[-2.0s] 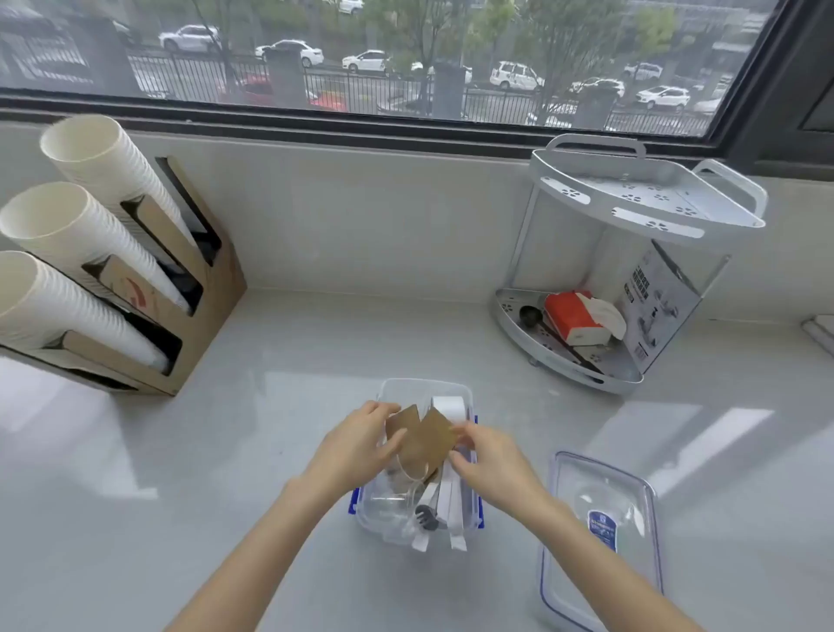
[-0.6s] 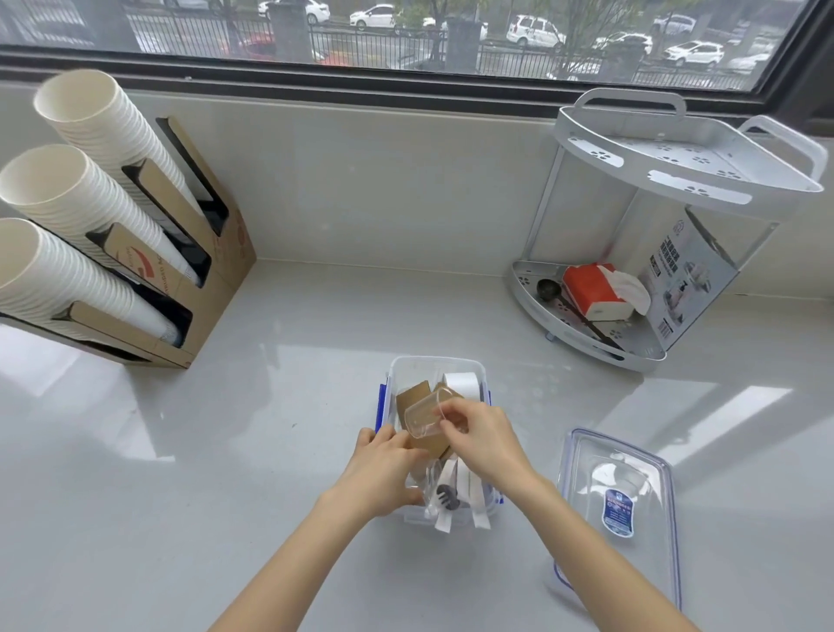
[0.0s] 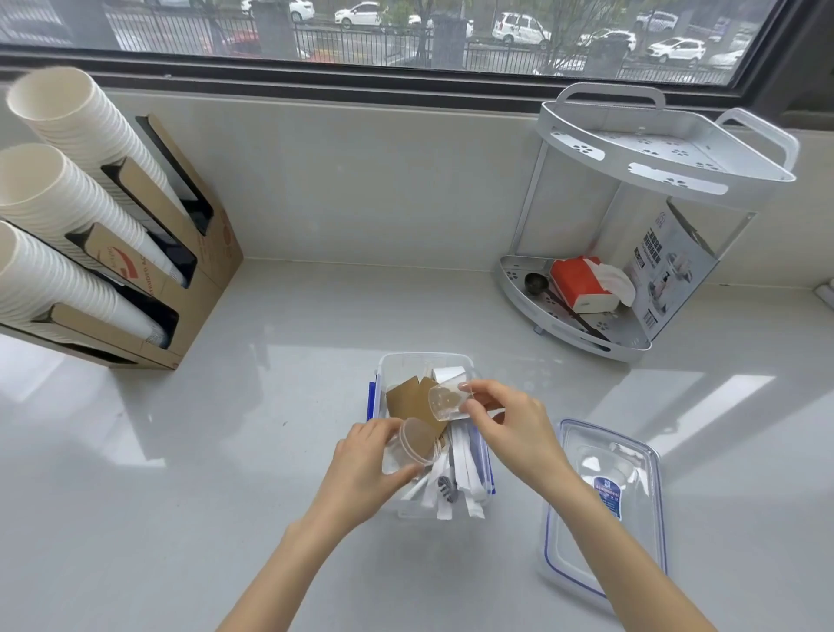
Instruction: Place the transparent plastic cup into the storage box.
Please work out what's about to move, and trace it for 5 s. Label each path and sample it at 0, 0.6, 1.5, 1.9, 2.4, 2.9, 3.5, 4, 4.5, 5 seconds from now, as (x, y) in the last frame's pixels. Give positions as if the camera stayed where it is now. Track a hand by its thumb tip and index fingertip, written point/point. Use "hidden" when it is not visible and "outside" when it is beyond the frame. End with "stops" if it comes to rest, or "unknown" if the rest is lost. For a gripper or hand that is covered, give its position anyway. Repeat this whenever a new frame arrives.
brown cardboard sleeves: (413, 401) (413, 401) (424, 398) (424, 395) (419, 390) (419, 376) (390, 415) (381, 420) (364, 430) (363, 432)
transparent plastic cup: (450, 400) (422, 432) (462, 415) (455, 430) (465, 419) (462, 417) (446, 424) (431, 429) (397, 438) (395, 449)
second transparent plastic cup: (410, 444) (410, 452) (456, 425) (449, 440) (460, 428) (457, 427) (440, 434) (426, 439) (395, 450) (393, 462)
left hand: (426, 457)/(411, 414) (431, 449)/(416, 420) (431, 428)/(429, 399) (430, 429)/(427, 402) (436, 429)/(408, 394) (402, 419)/(404, 397) (371, 439)/(362, 402) (360, 451)/(364, 399) (371, 454)/(370, 402) (376, 457)/(368, 408)
right hand: (468, 399)/(454, 388) (425, 447)/(406, 430) (483, 408)/(471, 394) (459, 430)/(452, 414) (478, 412)/(471, 393) (474, 415)/(468, 397) (458, 420)/(450, 403) (443, 420)/(432, 402) (399, 417)/(384, 405) (399, 437)/(380, 426)

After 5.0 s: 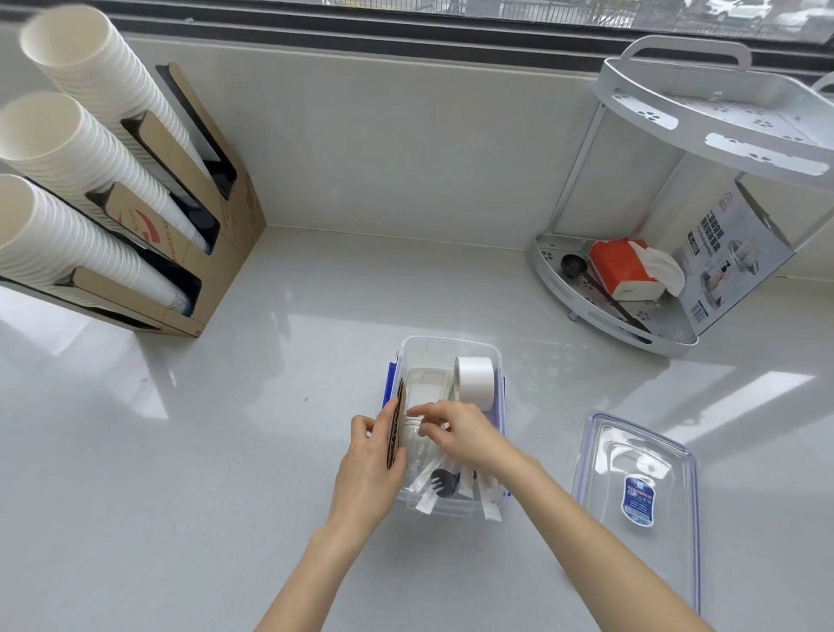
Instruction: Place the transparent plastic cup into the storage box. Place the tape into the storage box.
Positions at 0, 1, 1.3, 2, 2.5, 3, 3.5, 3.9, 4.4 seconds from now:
brown cardboard sleeves: (395, 424) hidden hidden (415, 413) stops
white tape roll: (474, 381) (478, 373) (466, 370) (428, 363) (426, 366) (438, 374) stops
bunch of paper-wrapped straws: (459, 482) (459, 482) (459, 482) (459, 482) (459, 482) (459, 482) (477, 445) (473, 444) (459, 449)
left hand: (400, 440)/(393, 390) (480, 387)/(475, 335) (470, 393)/(463, 341) (428, 381)/(414, 338) (421, 382)/(419, 347) (448, 399)/(438, 414) (453, 411)/(446, 415) (479, 413)/(453, 428) (480, 426)/(465, 424)
right hand: (423, 421)/(404, 408) (492, 383)/(491, 347) (478, 381)/(468, 348) (437, 385)/(426, 378) (446, 380)/(429, 365) (501, 401)/(494, 382) stops

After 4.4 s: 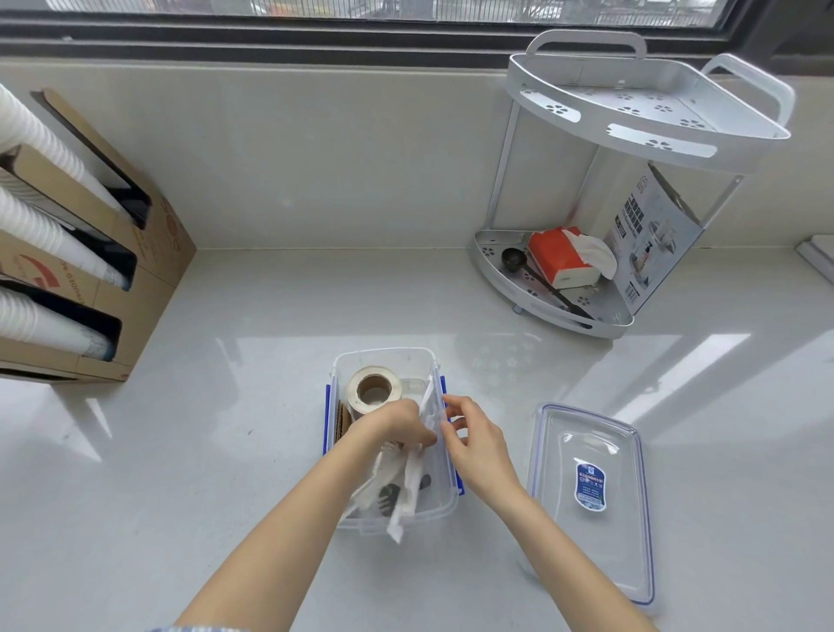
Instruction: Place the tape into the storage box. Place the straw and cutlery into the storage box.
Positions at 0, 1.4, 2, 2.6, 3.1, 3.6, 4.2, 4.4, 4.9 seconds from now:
bunch of paper-wrapped straws: (407, 466) (355, 439) (285, 397) (319, 455) (338, 478) (327, 468) (408, 462) (412, 469) (404, 473)
black plastic fork: (392, 495) (385, 485) (392, 436) (424, 373) (420, 382) (489, 358) (531, 370) (489, 381) (446, 387)
white plastic spoon: hidden (390, 383) (320, 339) (366, 379) (396, 393) (452, 362) (508, 382) (470, 389) (427, 390)
left hand: (432, 436)/(418, 435) (387, 386)/(392, 376) (320, 336)/(332, 337) (357, 371)/(380, 374) (386, 381)/(413, 383) (362, 379)/(374, 378) (446, 411)/(428, 394) (441, 417)/(437, 418) (429, 434)/(438, 425)
right hand: (444, 414)/(441, 391) (399, 490)/(407, 458) (402, 449)/(407, 458) (402, 380)/(399, 387) (395, 397)/(398, 409) (453, 355)/(447, 355) (480, 369)/(475, 368) (442, 385)/(434, 380) (406, 405)/(406, 406)

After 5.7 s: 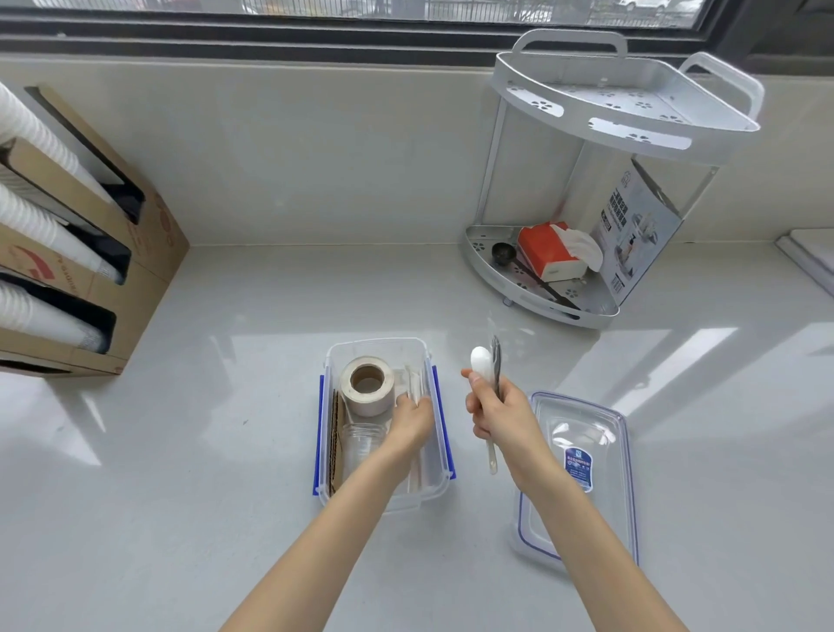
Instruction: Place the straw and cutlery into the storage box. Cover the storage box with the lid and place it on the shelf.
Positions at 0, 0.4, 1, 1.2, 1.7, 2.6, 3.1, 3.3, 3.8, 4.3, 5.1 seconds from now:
bunch of paper-wrapped straws: (416, 427) (412, 429) (414, 434) (417, 449) stops
black plastic fork: (496, 367) (480, 373) (459, 387) (449, 388) (406, 395) (404, 430) (396, 459) stops
white plastic spoon: (485, 378) (474, 386) (469, 390) (460, 389) (419, 392) (442, 402) (401, 400) (400, 406) (395, 418) (399, 427) (399, 427)
left hand: (425, 398)/(411, 393) (427, 400)/(419, 401) (420, 395)/(415, 394) (418, 388)/(424, 383) (401, 385)/(401, 396) (403, 418)/(387, 409) (361, 418)/(349, 399) (341, 425)/(322, 390) (335, 430)/(323, 393) (336, 412)/(320, 383) (525, 477)/(504, 438)
right hand: (467, 371)/(458, 384) (454, 382)/(452, 395) (459, 394)/(445, 410) (448, 392)/(436, 410) (412, 392)/(393, 410) (438, 391)/(427, 394) (398, 406)/(401, 391) (402, 406)/(407, 391) (407, 413)/(402, 407) (441, 399)/(430, 381) (623, 499)/(641, 476)

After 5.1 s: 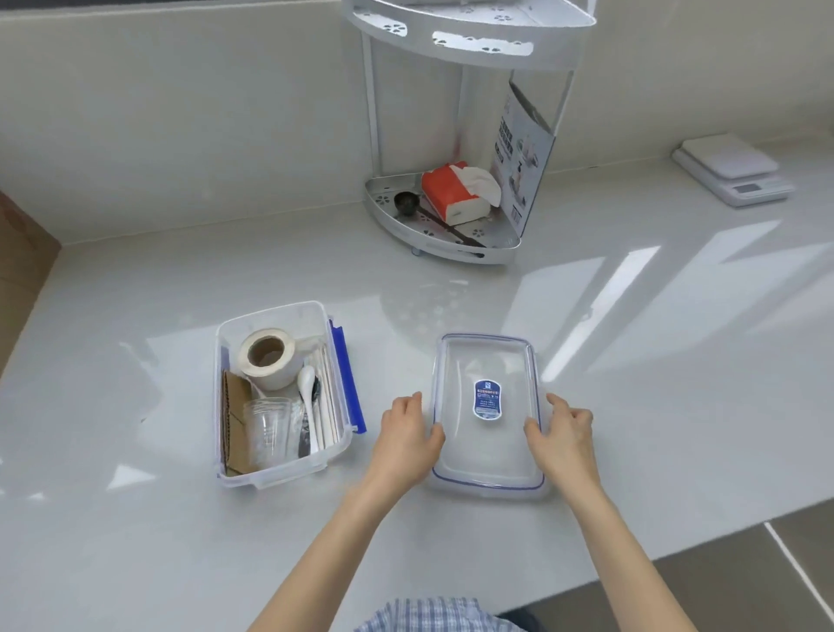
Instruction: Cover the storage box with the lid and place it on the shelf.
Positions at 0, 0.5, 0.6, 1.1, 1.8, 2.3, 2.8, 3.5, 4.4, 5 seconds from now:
clear lid with blue label: (487, 410) (489, 408) (488, 398) (382, 354) (275, 383) stops
left hand: (434, 417)/(415, 384) (449, 422)/(442, 414) (446, 419)/(442, 402) (323, 390)/(318, 352) (224, 425)/(215, 393) (218, 420)/(212, 386) (227, 421)/(215, 393) (228, 421)/(215, 391) (233, 418)/(206, 413) (222, 418)/(226, 397)
right hand: (531, 418)/(549, 395) (535, 415)/(534, 410) (535, 405)/(537, 392) (436, 345)/(438, 324) (332, 375)/(339, 353) (329, 373)/(341, 349) (326, 375)/(341, 352) (326, 374)/(348, 374) stops

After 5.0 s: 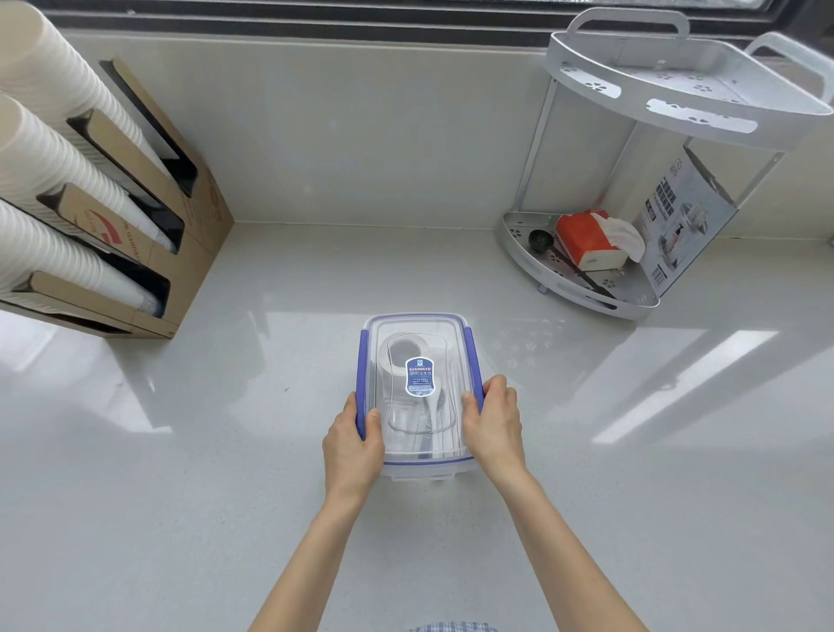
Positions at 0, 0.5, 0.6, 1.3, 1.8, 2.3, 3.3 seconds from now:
clear storage box with blue latches: (418, 404) (423, 405) (429, 402) (581, 222) (776, 23) outside (696, 50)
clear lid with blue label: (420, 386) (421, 386) (428, 381) (575, 190) outside outside (700, 12)
white tape roll: (404, 353) (405, 353) (410, 353) (515, 175) hidden hidden hidden
left hand: (372, 408)/(371, 389) (382, 407)/(366, 389) (390, 403)/(374, 388) (503, 223)/(517, 219) (713, 4)/(700, 17) outside (685, 22)/(676, 47)
right hand: (469, 389)/(479, 392) (467, 400)/(482, 385) (477, 393)/(487, 378) (669, 180)/(668, 165) outside outside (759, 3)/(744, 11)

